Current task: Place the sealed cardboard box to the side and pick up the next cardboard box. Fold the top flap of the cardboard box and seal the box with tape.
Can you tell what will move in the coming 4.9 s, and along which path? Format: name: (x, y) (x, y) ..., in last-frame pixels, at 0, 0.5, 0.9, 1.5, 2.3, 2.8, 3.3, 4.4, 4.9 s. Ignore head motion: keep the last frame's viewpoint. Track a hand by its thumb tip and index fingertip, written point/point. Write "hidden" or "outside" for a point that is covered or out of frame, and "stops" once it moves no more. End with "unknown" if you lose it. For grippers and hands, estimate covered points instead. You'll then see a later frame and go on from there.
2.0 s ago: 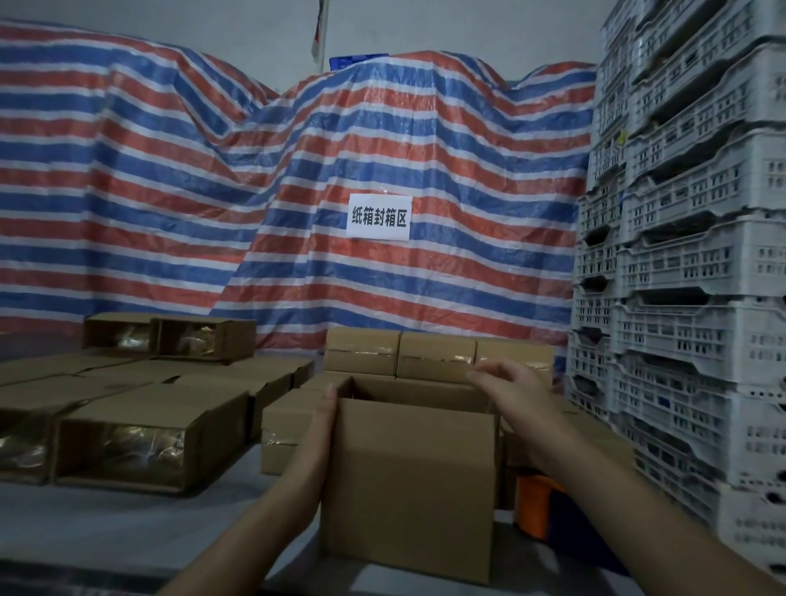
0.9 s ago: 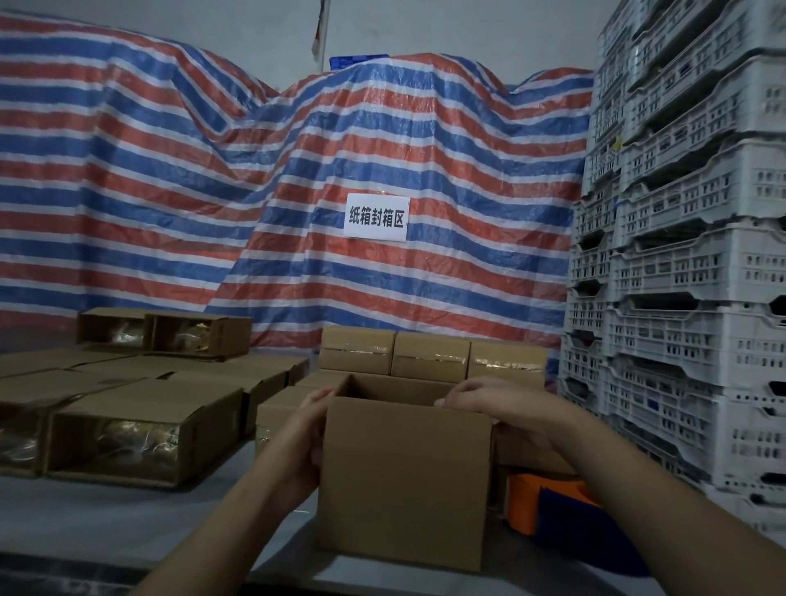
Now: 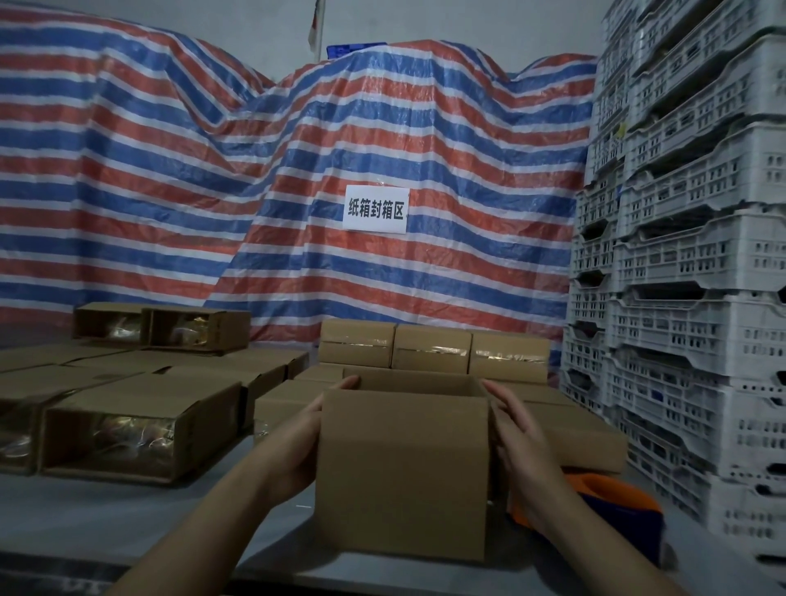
brown cardboard box: (403, 469) (405, 470) (406, 471) (406, 482) (406, 482) stops
orange and blue tape dispenser: (592, 516) (592, 516) (592, 516) (592, 516) (592, 516) (592, 516) (573, 522) (420, 373) (405, 382)
left hand: (351, 396)/(359, 372) (352, 397)/(370, 395) (321, 378)/(361, 405) (353, 412)/(350, 392) (352, 404)/(362, 404) (445, 456)/(428, 404) (444, 458)/(423, 413) (366, 342)/(405, 387) (381, 351)/(389, 363)
right hand: (482, 401)/(472, 381) (477, 402)/(452, 398) (484, 399)/(447, 408) (459, 421)/(458, 408) (462, 418)/(440, 416) (464, 415)/(441, 414) (550, 467)/(590, 484) (423, 313)/(424, 339) (402, 319)/(415, 347)

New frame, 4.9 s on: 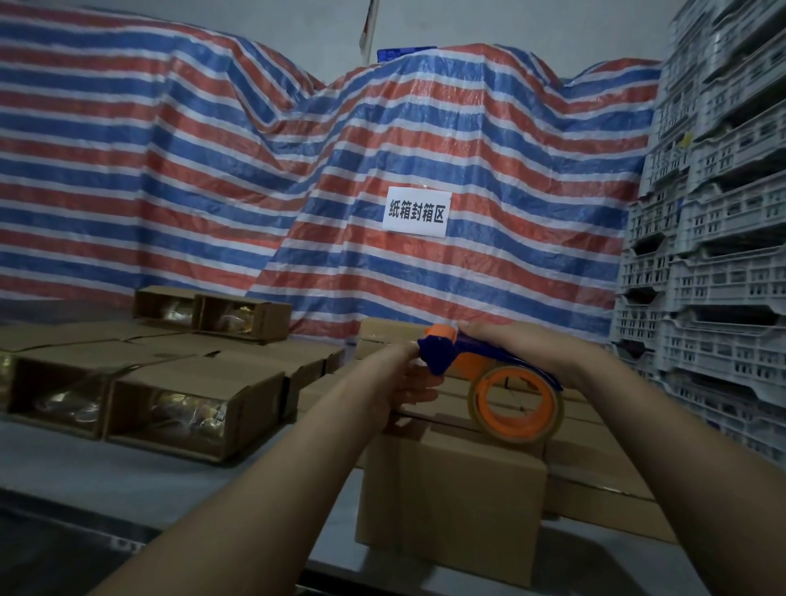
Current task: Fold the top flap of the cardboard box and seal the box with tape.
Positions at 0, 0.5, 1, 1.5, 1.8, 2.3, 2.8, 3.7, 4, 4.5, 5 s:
orange and blue tape dispenser: (495, 383) (534, 384) (518, 392) (501, 397) (495, 400) (496, 401) (496, 401) (573, 415) (575, 418) (649, 445) (644, 463)
left hand: (431, 352)/(438, 365) (395, 358)/(402, 370) (376, 354)/(380, 372) (367, 383)/(366, 399) (364, 410)/(362, 421) (379, 433)/(373, 455) (403, 399)/(394, 428) (399, 382)/(389, 392) (488, 453)/(455, 422) (488, 457)/(462, 422) (571, 494)/(546, 440)
right hand: (456, 322)/(463, 351) (490, 321)/(492, 354) (465, 331)/(478, 366) (441, 350)/(460, 377) (431, 359)/(457, 378) (431, 358)/(454, 376) (431, 361)/(455, 375) (493, 390)/(534, 396) (498, 386)/(540, 397) (559, 405)/(605, 418) (557, 412)/(608, 441)

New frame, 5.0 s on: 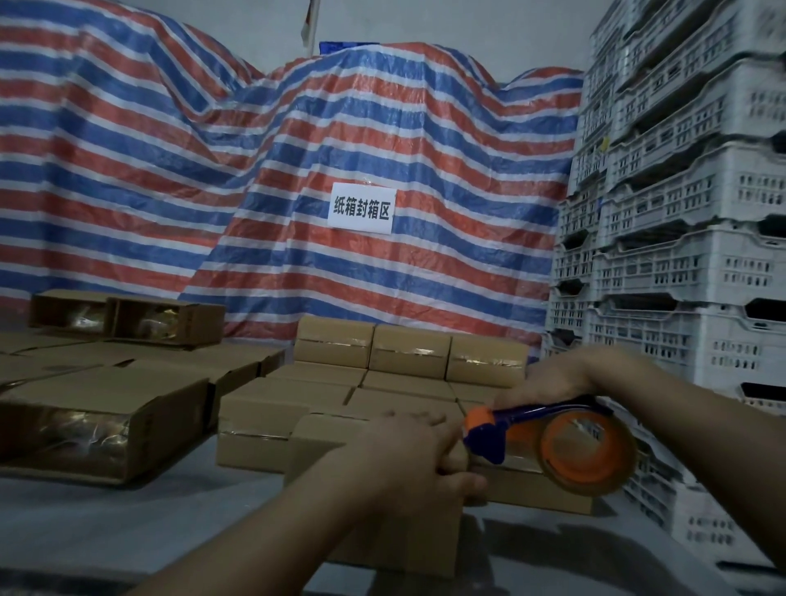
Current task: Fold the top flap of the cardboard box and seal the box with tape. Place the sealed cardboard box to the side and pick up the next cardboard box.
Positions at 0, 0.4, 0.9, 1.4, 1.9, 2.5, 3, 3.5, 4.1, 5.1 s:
brown cardboard box: (375, 494) (374, 492) (373, 494) (372, 491) (370, 491) (371, 493) (353, 284) (332, 331) (324, 348) (325, 339)
orange and blue tape dispenser: (555, 444) (577, 477) (545, 511) (557, 516) stops
left hand: (486, 481)/(469, 430) (481, 473)/(460, 430) (479, 476)/(464, 432) (480, 476)/(468, 409) (478, 479)/(457, 370) (326, 479)/(321, 428) (312, 243)/(304, 262) (305, 303)/(298, 310) (292, 298)/(289, 323) (118, 253)/(115, 270)
right hand: (479, 402)/(527, 425) (512, 465)/(549, 435) (516, 496)/(573, 508) (518, 327)/(485, 351) (472, 371)/(441, 376) (406, 501)/(463, 417) (403, 261)/(409, 270) (358, 308)/(356, 322) (363, 329)/(372, 349) (175, 280)/(195, 278)

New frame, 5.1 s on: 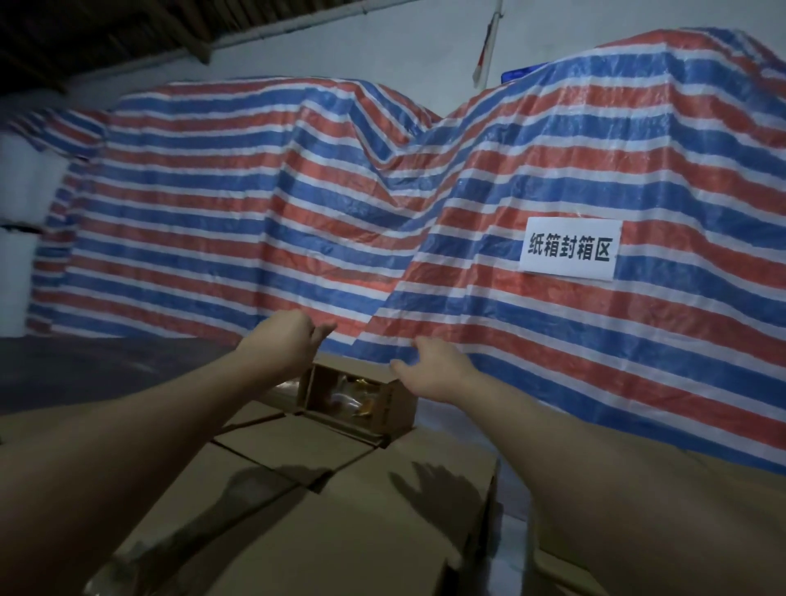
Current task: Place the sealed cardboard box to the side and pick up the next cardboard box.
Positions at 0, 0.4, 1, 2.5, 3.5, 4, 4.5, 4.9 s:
brown cardboard box: (360, 397) (355, 395) (362, 375) outside hidden hidden hidden hidden
left hand: (328, 320)/(322, 340) (322, 372)/(313, 362) (327, 343)/(314, 336) unknown
right hand: (389, 358)/(407, 353) (368, 391)/(388, 373) (402, 353)/(403, 355) unknown

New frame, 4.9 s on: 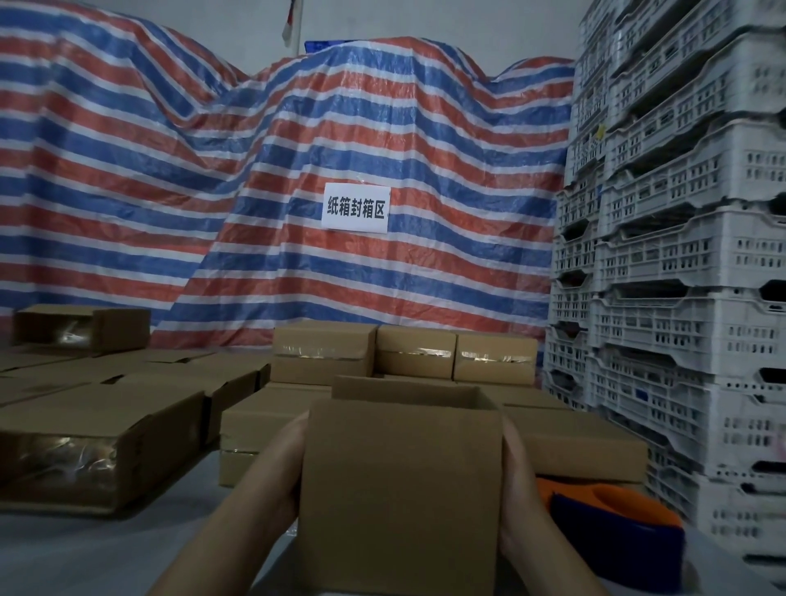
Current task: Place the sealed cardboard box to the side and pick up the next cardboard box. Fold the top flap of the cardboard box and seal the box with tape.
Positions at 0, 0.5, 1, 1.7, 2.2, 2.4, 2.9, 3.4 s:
orange and blue tape dispenser: (612, 532) (612, 532) (612, 532) (612, 532) (612, 532) (612, 532) (612, 532) (575, 533)
brown cardboard box: (402, 492) (403, 494) (401, 491) (401, 505) stops
left hand: (345, 420)/(354, 439) (338, 429)/(350, 449) (296, 376)/(361, 398) (332, 415)/(350, 423) (322, 418)/(349, 409) (325, 415)/(352, 420) (451, 450)/(436, 413) (451, 445)/(436, 417)
right hand: (500, 407)/(451, 435) (466, 422)/(445, 432) (467, 421)/(449, 429) (473, 408)/(445, 412) (465, 427)/(447, 417) (462, 426)/(448, 431) (459, 421)/(443, 425) (570, 486)/(606, 533)

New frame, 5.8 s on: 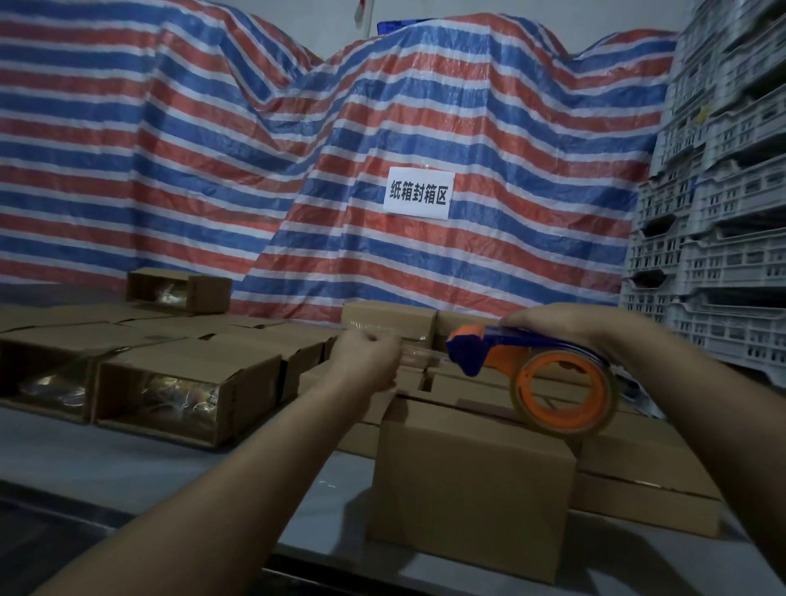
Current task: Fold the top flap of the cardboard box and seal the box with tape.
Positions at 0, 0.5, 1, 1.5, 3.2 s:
orange and blue tape dispenser: (538, 377) (507, 383) (505, 388) (504, 386) (676, 447)
left hand: (395, 339)/(401, 351) (371, 381)/(367, 391) (389, 422)/(384, 440) (417, 384)/(405, 412) (524, 460)/(497, 401)
right hand: (494, 322)/(501, 343) (455, 337)/(469, 350) (451, 344)/(465, 357) (449, 344)/(463, 355) (584, 383)/(628, 414)

